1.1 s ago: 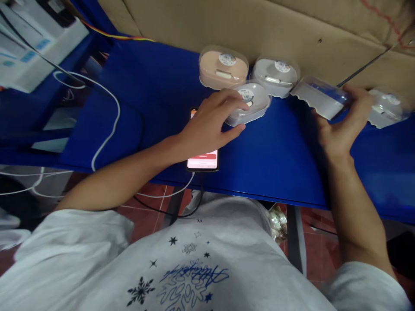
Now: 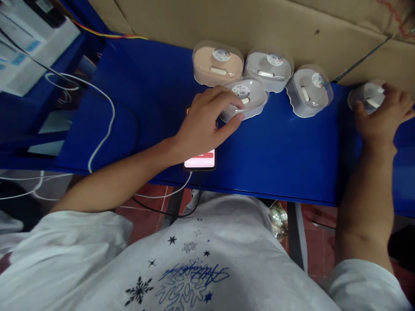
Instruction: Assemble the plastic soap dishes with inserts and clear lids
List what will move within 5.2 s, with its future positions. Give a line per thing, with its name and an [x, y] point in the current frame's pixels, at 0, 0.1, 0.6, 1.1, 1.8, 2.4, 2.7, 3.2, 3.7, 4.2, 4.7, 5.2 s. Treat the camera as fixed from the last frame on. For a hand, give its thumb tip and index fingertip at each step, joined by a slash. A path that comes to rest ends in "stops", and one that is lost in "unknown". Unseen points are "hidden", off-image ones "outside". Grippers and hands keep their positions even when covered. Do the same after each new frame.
clear soap dish lid with sticker: [372, 95] [373, 98] [359, 108] [345, 127] [292, 123] [289, 119] stops
grey slotted soap dish insert: [366, 101] [363, 104] [352, 114] [335, 136] [260, 144] [255, 142] [254, 141] [254, 145] [254, 145] [254, 143] [255, 139] [277, 126]
cream soap dish base: [372, 103] [364, 106] [355, 118] [335, 135] [257, 145] [253, 141] [252, 142] [253, 145] [252, 145] [252, 143] [247, 155] [249, 147]
left hand: [241, 117]/[244, 111] [242, 117]/[245, 112] [240, 120]/[248, 116] [243, 128]/[250, 125] [245, 162]/[255, 157] [245, 155]/[259, 138] [247, 160]/[259, 137] [248, 165]/[260, 133] [252, 166]/[267, 131] [255, 168]/[268, 128] [256, 162]/[269, 127] [252, 154]/[252, 133]
right hand: [355, 105]/[384, 86] [360, 103]/[387, 84] [335, 119]/[373, 97] [319, 143]/[344, 107] [281, 146]/[291, 102] [258, 166]/[251, 148] [259, 163]/[249, 154] [262, 160]/[261, 161] [265, 155]/[258, 151] [257, 169]/[252, 147] [262, 161]/[254, 141] [277, 142]/[279, 136]

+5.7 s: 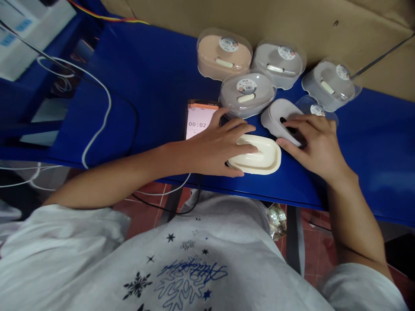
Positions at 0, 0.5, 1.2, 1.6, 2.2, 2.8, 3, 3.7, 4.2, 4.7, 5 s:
clear soap dish lid with sticker: [316, 112] [316, 112] [316, 112] [316, 112] [316, 112] [316, 112] [316, 112] [301, 115] [296, 116] [265, 138] [260, 141]
grey slotted soap dish insert: [285, 122] [286, 128] [286, 122] [287, 119] [265, 130] [265, 131] [267, 129] [261, 135] [256, 141] [255, 141] [253, 144]
cream soap dish base: [256, 155] [257, 157] [262, 126] [264, 140] [246, 132] [250, 138] [256, 137] [260, 137] [257, 142] stops
left hand: [240, 169]/[255, 154] [241, 174]/[262, 151] [251, 169]/[266, 75] [262, 169]/[268, 93] [263, 158]/[266, 94] [262, 155]/[265, 93] [263, 134]/[261, 91] [256, 127]/[260, 110] [257, 112]/[258, 115] [255, 106]/[265, 113] [266, 133]/[270, 118]
right hand: [277, 143]/[282, 127] [282, 145]/[283, 119] [288, 147]/[279, 132] [292, 139]/[288, 125] [271, 156]/[267, 136] [259, 161]/[253, 139] [264, 157]/[252, 143] [287, 137]/[296, 110] [292, 141]/[305, 102] [265, 170]/[274, 126] [261, 171]/[270, 132]

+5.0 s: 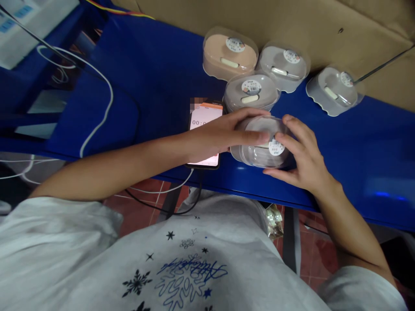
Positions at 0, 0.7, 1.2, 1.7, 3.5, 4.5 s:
clear soap dish lid with sticker: [265, 143] [268, 145] [275, 149] [277, 150] [271, 144] [402, 82]
grey slotted soap dish insert: [257, 145] [262, 140] [273, 136] [274, 135] [264, 161] [386, 92]
cream soap dish base: [261, 145] [263, 140] [269, 139] [271, 141] [260, 155] hidden
left hand: [273, 134]/[276, 120] [274, 161]/[282, 123] [269, 169]/[286, 118] [269, 175]/[292, 114] [264, 112]/[277, 138] [249, 119]/[263, 98]
right hand: [262, 172]/[275, 134] [260, 173]/[269, 148] [295, 156]/[289, 118] [291, 163]/[292, 129] [274, 171]/[304, 115] [376, 109]/outside

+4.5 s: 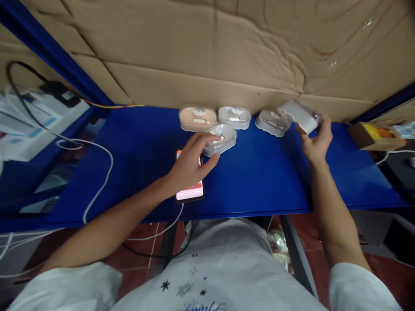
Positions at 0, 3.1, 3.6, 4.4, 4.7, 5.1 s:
clear soap dish lid with sticker: [303, 111] [293, 122] stops
grey slotted soap dish insert: [299, 117] [291, 127] stops
clear soap dish lid with sticker: [220, 136] [223, 152] [230, 144] [230, 144] [230, 144] [233, 145]
grey slotted soap dish insert: [220, 142] [224, 155] [231, 148] [231, 148] [231, 148] [234, 148]
cream soap dish base: [218, 140] [225, 153] hidden hidden hidden hidden
smartphone with timer display: [189, 175] [189, 175] [189, 175] [190, 169] [187, 166] [183, 147]
left hand: [216, 155]/[220, 141] [210, 160]/[221, 147] [205, 128]/[207, 122] [203, 187]/[177, 160] [196, 180]/[177, 159] [192, 166]/[173, 140]
right hand: [298, 128]/[314, 112] [254, 161]/[250, 150] [261, 169]/[252, 154] [246, 164]/[240, 148] [250, 164]/[246, 151] [248, 163]/[245, 145]

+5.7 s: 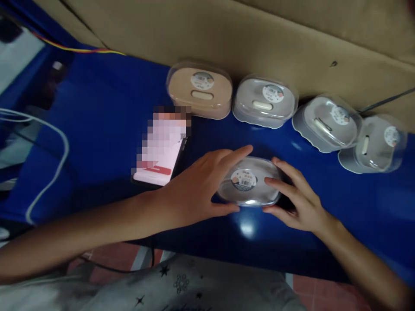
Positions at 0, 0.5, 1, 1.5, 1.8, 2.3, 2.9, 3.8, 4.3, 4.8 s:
clear soap dish lid with sticker: [333, 120] [333, 120] [333, 120] [333, 120] [333, 120] [333, 120] [333, 120] [328, 134] [316, 159] [324, 156]
grey slotted soap dish insert: [327, 125] [327, 125] [327, 125] [327, 125] [327, 125] [327, 125] [327, 125] [317, 137] [306, 161] [306, 194]
cream soap dish base: [324, 126] [324, 126] [324, 126] [324, 126] [324, 126] [324, 126] [324, 126] [320, 139] [310, 159] [317, 200]
clear soap dish lid with sticker: [248, 181] [267, 174] [267, 146] [250, 142] stops
grey slotted soap dish insert: [248, 184] [252, 182] [249, 180] [251, 194] [275, 180] [261, 180] [242, 183] stops
cream soap dish base: hidden [249, 180] [248, 179] [250, 189] [245, 190] [253, 222] [249, 239] [232, 230] stops
left hand: [237, 207]/[254, 147] [231, 207]/[245, 152] [233, 211]/[253, 155] [239, 220]/[260, 178] [232, 205]/[246, 162] [229, 226]/[243, 223] [228, 248]/[246, 243] [220, 227]/[232, 218] [225, 223]/[231, 217] [226, 224]/[232, 215]
right hand: [264, 206]/[267, 180] [297, 211]/[293, 166] [285, 172]/[286, 151] [259, 234]/[251, 197] [297, 215]/[276, 184] [275, 213]/[269, 178] [282, 195]/[276, 162] [309, 162]/[339, 124] [301, 183]/[320, 144] [319, 178]/[326, 145]

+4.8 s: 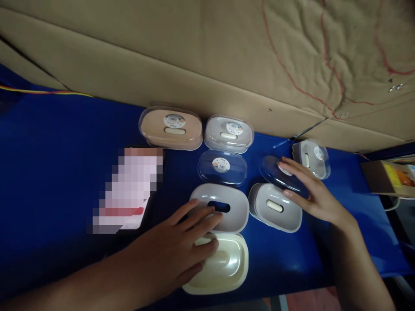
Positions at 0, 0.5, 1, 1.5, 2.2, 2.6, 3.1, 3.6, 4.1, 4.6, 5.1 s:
grey slotted soap dish insert: [276, 207] [270, 206] [287, 201] [287, 222] [277, 191] [285, 199] stops
cream soap dish base: [275, 206] [275, 206] [275, 206] [275, 206] [275, 206] [279, 247] [287, 244] stops
clear soap dish lid with sticker: [222, 168] [222, 168] [222, 168] [222, 168] [222, 168] [222, 168] [222, 168] [222, 168] [222, 168] [222, 168] [228, 178]
grey slotted soap dish insert: [220, 208] [220, 208] [220, 208] [220, 208] [220, 208] [220, 208] [221, 208] [223, 211] [206, 229] [200, 233] [205, 243]
cream soap dish base: [216, 263] [216, 263] [216, 263] [216, 263] [216, 263] [216, 263] [215, 254] [209, 253] [206, 233] [200, 233] [203, 244]
left hand: [209, 258]/[214, 245] [211, 259]/[215, 246] [211, 260]/[215, 245] [209, 260]/[213, 247] [207, 256]/[212, 245] [197, 276]/[219, 254] [198, 282]/[191, 240] [211, 291]/[171, 225] [201, 278]/[158, 207] [177, 265]/[185, 214] [157, 256]/[187, 225]
right hand: [283, 191]/[281, 164] [274, 230]/[271, 204] [294, 225]/[287, 205] [302, 229]/[283, 220] [283, 212]/[273, 200] [271, 260]/[263, 239] [237, 240]/[226, 221] [249, 240]/[236, 231] [234, 252]/[217, 249] [228, 256]/[208, 250] [236, 215]/[232, 189]

